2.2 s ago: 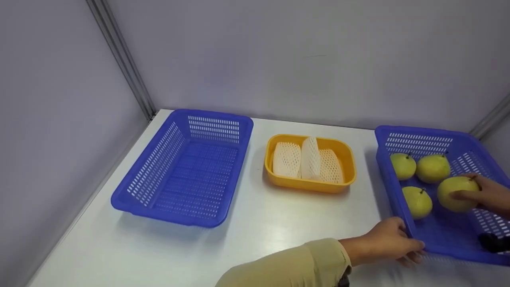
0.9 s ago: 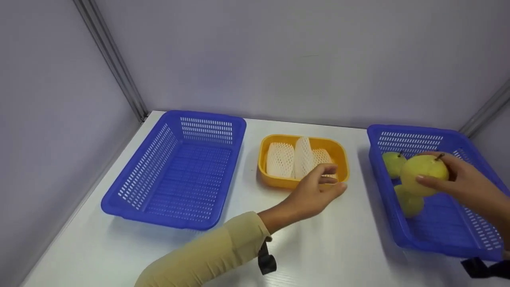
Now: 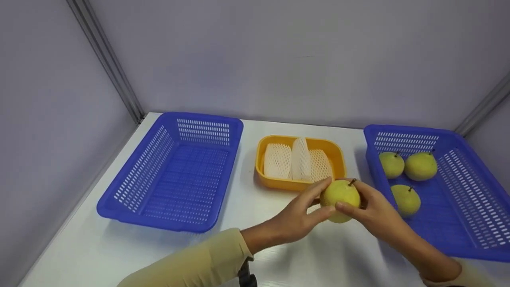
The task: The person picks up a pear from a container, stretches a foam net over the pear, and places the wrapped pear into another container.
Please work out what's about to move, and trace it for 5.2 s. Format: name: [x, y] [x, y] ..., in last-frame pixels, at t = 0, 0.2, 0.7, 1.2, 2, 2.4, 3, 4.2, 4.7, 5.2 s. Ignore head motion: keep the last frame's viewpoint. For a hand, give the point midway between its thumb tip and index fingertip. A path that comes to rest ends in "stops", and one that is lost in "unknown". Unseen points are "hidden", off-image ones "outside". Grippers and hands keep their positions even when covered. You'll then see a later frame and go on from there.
yellow-green pear: [340, 200] [332, 205] [318, 217] [307, 228] [301, 226] [302, 221] stops
left hand: [333, 189] [329, 197] [320, 207] [311, 223] [304, 222] [304, 215] [304, 211] [268, 178] stops
right hand: [334, 190] [332, 191] [323, 209] [311, 220] [304, 220] [306, 215] [306, 211] [310, 211] [319, 186] [311, 165]

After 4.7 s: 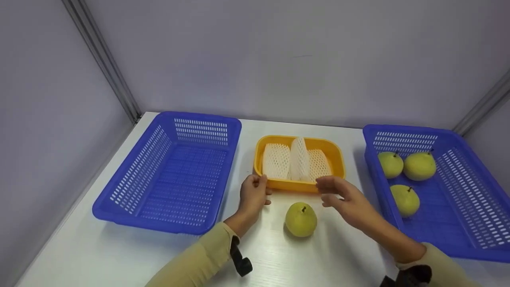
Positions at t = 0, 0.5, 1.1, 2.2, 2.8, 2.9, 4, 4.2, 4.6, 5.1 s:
white foam net sleeve: [299, 159] [299, 159] [299, 158] [306, 153] [310, 159] [308, 164] [304, 197] [310, 209] [300, 211] [302, 202]
left hand: [267, 177] [266, 178] [267, 177] [266, 177] [276, 175] [277, 168] [288, 169] [296, 176] stops
right hand: [318, 186] [310, 165] [305, 173] [319, 162] [321, 171] [321, 177] [329, 178] [321, 169] [315, 175] [322, 181]

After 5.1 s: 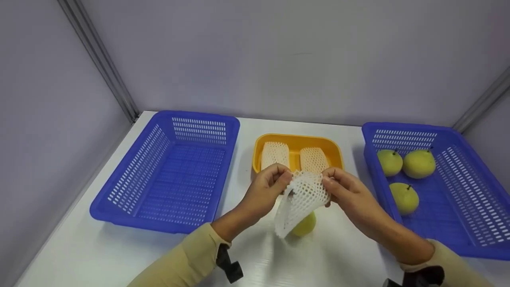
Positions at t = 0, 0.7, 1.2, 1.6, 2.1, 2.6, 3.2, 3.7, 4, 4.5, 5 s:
white foam net sleeve: [300, 201] [306, 206] [303, 209] [304, 208] [305, 209] [303, 210] [300, 216] stops
left hand: [293, 175] [287, 195] [282, 205] [286, 200] [296, 203] [299, 211] [295, 218] [298, 209] stops
right hand: [320, 180] [316, 197] [314, 203] [314, 201] [311, 204] [304, 208] [303, 217] [304, 211] stops

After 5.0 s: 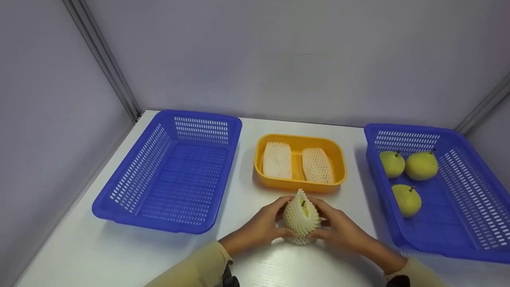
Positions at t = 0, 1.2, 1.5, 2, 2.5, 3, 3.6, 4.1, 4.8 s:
yellow-green pear: [301, 218] [304, 198] [307, 197] [304, 200] [305, 198] [303, 198] [304, 199] [304, 198] [305, 204]
white foam net sleeve: [301, 217] [304, 201] [307, 199] [304, 201] [305, 198] [303, 198] [304, 197] [303, 195] [305, 201]
left hand: [298, 213] [298, 192] [292, 188] [295, 193] [292, 192] [293, 192] [295, 192] [290, 189] [298, 197]
right hand: [305, 213] [314, 196] [322, 192] [315, 195] [319, 192] [315, 193] [313, 195] [318, 192] [312, 199]

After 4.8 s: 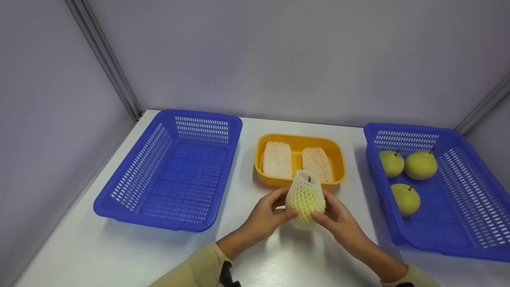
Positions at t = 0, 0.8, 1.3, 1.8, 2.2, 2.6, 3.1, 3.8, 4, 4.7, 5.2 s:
yellow-green pear: [305, 203] [305, 204] [305, 204] [303, 203] [303, 204] [303, 209] [301, 203] [285, 197] [266, 181] [184, 118] [173, 118]
white foam net sleeve: [305, 200] [305, 201] [305, 201] [303, 199] [303, 200] [303, 208] [301, 199] [285, 194] [266, 178] [184, 116] [172, 115]
left hand: [298, 196] [299, 197] [298, 199] [299, 198] [299, 200] [301, 206] [297, 198] [284, 188] [267, 172] [186, 115] [174, 113]
right hand: [311, 198] [309, 198] [310, 198] [309, 199] [309, 200] [310, 206] [308, 198] [302, 187] [292, 190] [241, 218] [214, 223]

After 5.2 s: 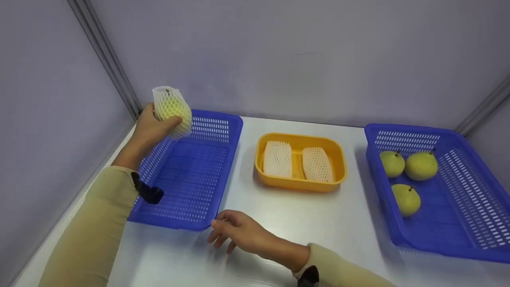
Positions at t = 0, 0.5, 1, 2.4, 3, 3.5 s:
yellow-green pear: [174, 116] [177, 121] [176, 135] [181, 137] stops
white foam net sleeve: [173, 113] [177, 119] [176, 134] [182, 136] stops
left hand: [175, 111] [178, 118] [176, 132] [182, 133] [177, 126] [181, 111]
right hand: [213, 222] [211, 220] [212, 219] [211, 220] [212, 220] [229, 213]

